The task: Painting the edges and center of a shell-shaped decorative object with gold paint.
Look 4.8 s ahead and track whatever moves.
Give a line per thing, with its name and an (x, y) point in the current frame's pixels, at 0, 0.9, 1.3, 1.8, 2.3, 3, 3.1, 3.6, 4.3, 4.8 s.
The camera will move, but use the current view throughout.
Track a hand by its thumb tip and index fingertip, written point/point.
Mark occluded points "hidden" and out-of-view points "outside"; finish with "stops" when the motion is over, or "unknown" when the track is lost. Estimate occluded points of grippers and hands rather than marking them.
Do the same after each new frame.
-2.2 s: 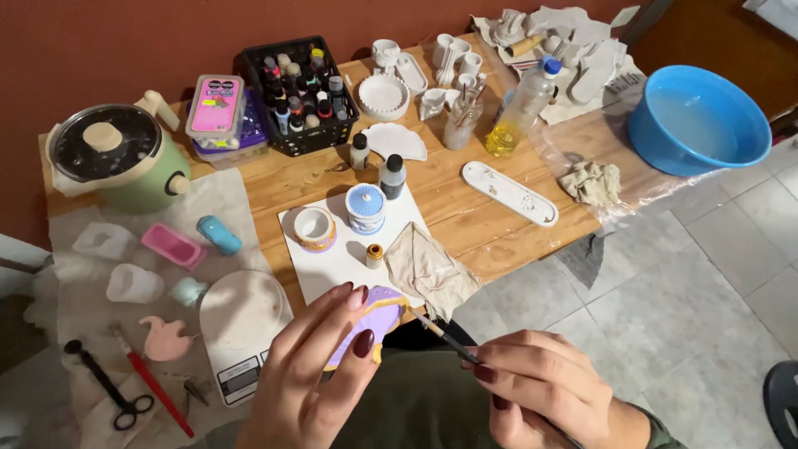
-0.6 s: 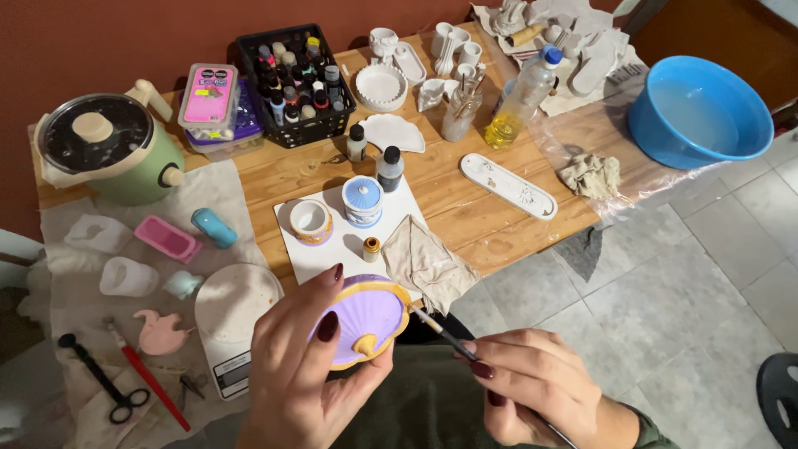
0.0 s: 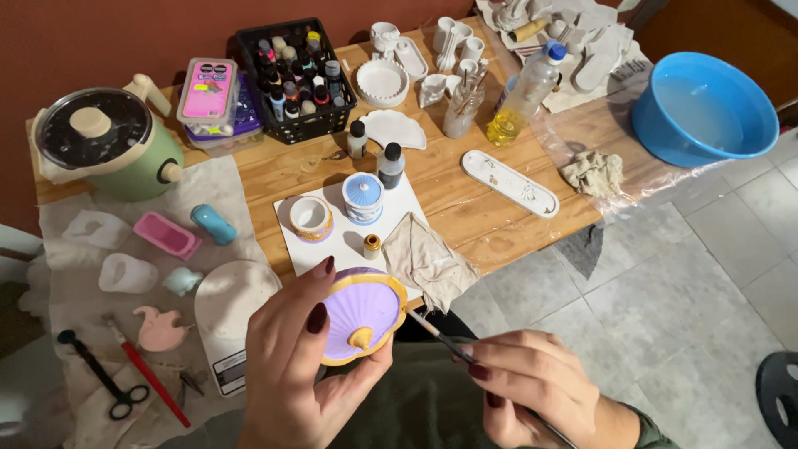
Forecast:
purple shell-shaped lid with gold trim: (358, 317) (354, 311) (359, 312) (343, 308) (342, 305) (357, 310) stops
thin black-handled paintbrush: (494, 377) (511, 379) (512, 348) (508, 332) (493, 327) (522, 373) (520, 379) (488, 386) (482, 392) (482, 392)
left hand: (385, 339)/(322, 306) (381, 321)/(312, 299) (385, 332)/(324, 305) (388, 333)/(297, 253) (387, 333)/(299, 250) (384, 325)/(319, 286) (385, 323)/(323, 296) (382, 325)/(314, 297) stops
right hand: (491, 381)/(487, 369) (510, 384)/(488, 362) (517, 344)/(496, 335) (532, 346)/(509, 329) (506, 337)/(488, 322) (500, 362)/(501, 349) (499, 367)/(486, 343) (475, 370)/(457, 352) (470, 383)/(451, 362) (468, 387)/(452, 360)

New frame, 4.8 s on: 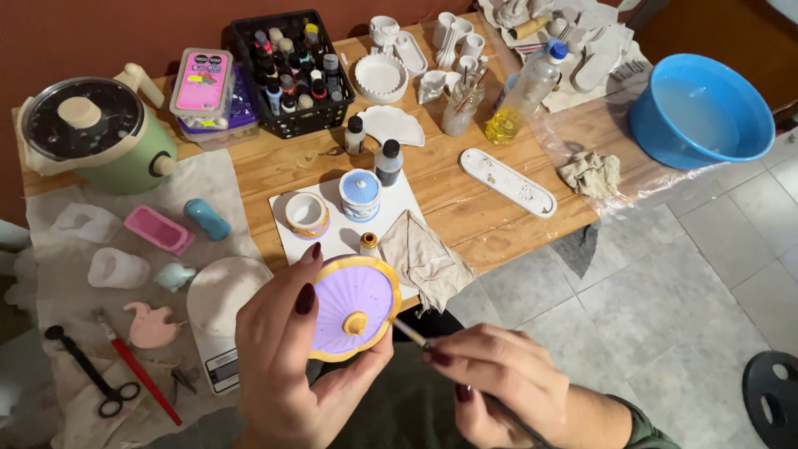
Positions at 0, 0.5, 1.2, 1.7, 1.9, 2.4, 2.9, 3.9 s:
purple shell-shaped lid with gold trim: (352, 308) (354, 312) (352, 310) (353, 308) (337, 300) (348, 289) (353, 311) (342, 320)
thin black-handled paintbrush: (480, 389) (494, 368) (506, 377) (497, 379) (548, 367) (553, 328) (501, 325) (447, 366)
left hand: (381, 323)/(310, 295) (382, 328)/(315, 300) (381, 326)/(311, 297) (381, 323)/(313, 299) (377, 314)/(300, 268) (334, 308)/(336, 256) (325, 323)/(356, 288) (337, 334)/(336, 291)
right hand: (466, 384)/(450, 357) (472, 344)/(462, 330) (482, 353)/(464, 334) (474, 362)/(456, 343) (531, 351)/(502, 331) (541, 320)/(519, 304) (488, 321)/(463, 305) (433, 351)/(415, 339)

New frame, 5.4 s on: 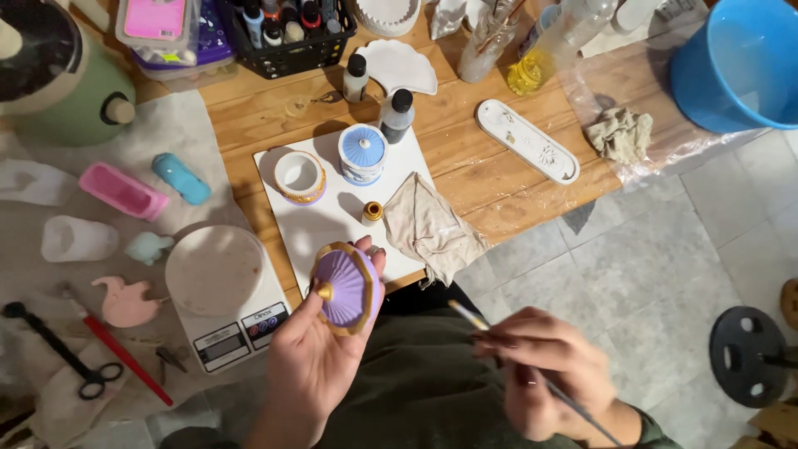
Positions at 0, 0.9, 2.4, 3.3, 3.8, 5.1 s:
purple shell-shaped lid with gold trim: (344, 288) (348, 289) (347, 292) (310, 281) (316, 278) (337, 303)
thin black-handled paintbrush: (536, 374) (475, 350) (472, 362) (415, 263) (407, 262) (491, 373)
left hand: (316, 284)/(344, 246) (332, 304)/(324, 272) (330, 311)/(320, 275) (295, 290)/(293, 276) (301, 286)/(298, 270) (334, 335)/(316, 273)
right hand: (528, 359)/(511, 342) (459, 334)/(445, 321) (456, 347)/(435, 332) (406, 266)/(400, 257) (398, 265)/(391, 255) (466, 346)/(451, 330)

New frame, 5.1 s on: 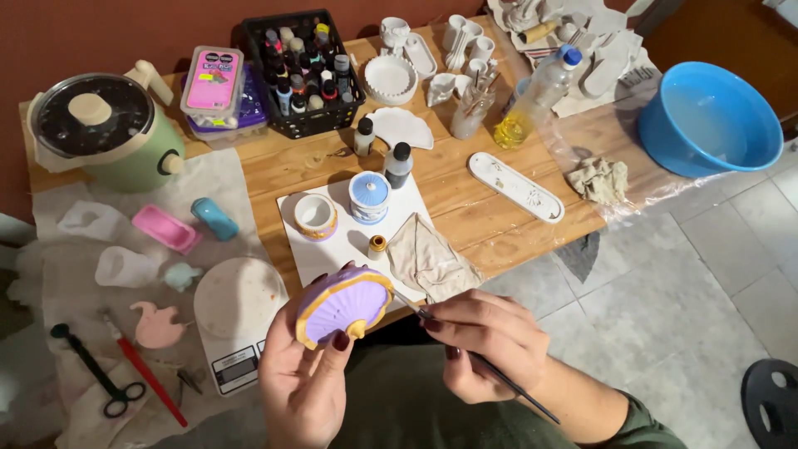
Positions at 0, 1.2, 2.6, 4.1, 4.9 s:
thin black-handled paintbrush: (475, 355) (473, 373) (479, 358) (484, 363) (498, 353)
left hand: (342, 334)/(328, 284) (338, 333)/(321, 279) (349, 336)/(338, 283) (358, 342)/(344, 289) (358, 335)/(347, 285)
right hand: (454, 335)/(440, 320) (449, 351)/(437, 336) (457, 336)/(446, 322) (458, 339)/(446, 326) (477, 334)/(467, 320)

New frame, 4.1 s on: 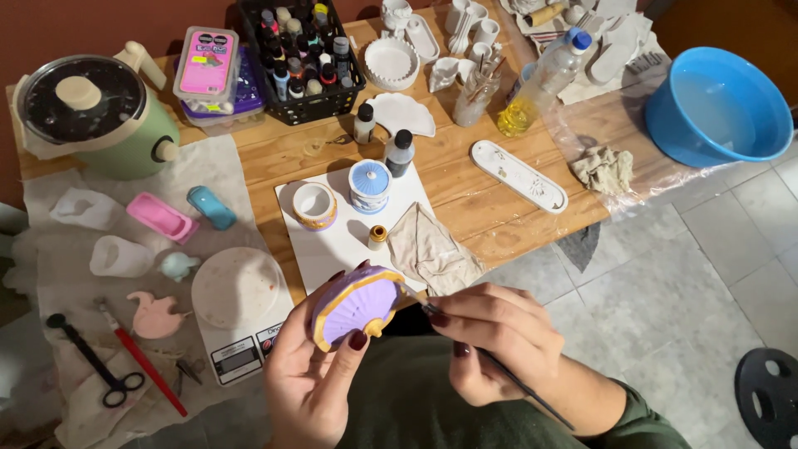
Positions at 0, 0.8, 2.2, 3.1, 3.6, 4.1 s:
purple shell-shaped lid with gold trim: (358, 308) (360, 304) (364, 303) (367, 307) (303, 286) (344, 303)
thin black-handled paintbrush: (486, 355) (500, 346) (440, 374) (445, 379) (551, 326) (432, 330)
left hand: (358, 334)/(344, 280) (358, 327)/(347, 276) (369, 335)/(342, 285) (372, 336)/(346, 284) (310, 306)/(297, 272) (353, 327)/(321, 291)
right hand: (460, 331)/(448, 318) (479, 326)/(469, 312) (412, 357)/(407, 348) (414, 373)/(410, 358) (522, 329)/(505, 303) (419, 323)/(419, 313)

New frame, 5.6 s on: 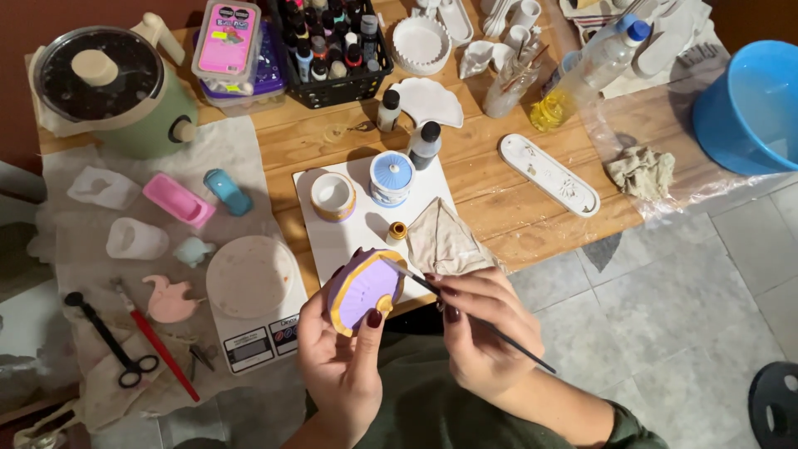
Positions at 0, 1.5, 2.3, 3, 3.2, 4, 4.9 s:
purple shell-shaped lid with gold trim: (365, 292) (358, 313) stops
thin black-handled paintbrush: (470, 316) (464, 344) (457, 351) (457, 355) (457, 356) (447, 369) (442, 381)
left hand: (372, 319)/(340, 281) (371, 327)/(345, 291) (373, 330)/(350, 297) (376, 328)/(352, 292) (377, 329)/(351, 292) (376, 330)/(354, 291) (380, 330)/(353, 286)
right hand: (450, 299)/(448, 290) (483, 349)/(460, 332) (476, 354)/(449, 339) (475, 356)/(445, 343) (475, 353)/(447, 340) (460, 382)/(441, 366) (456, 390)/(432, 379)

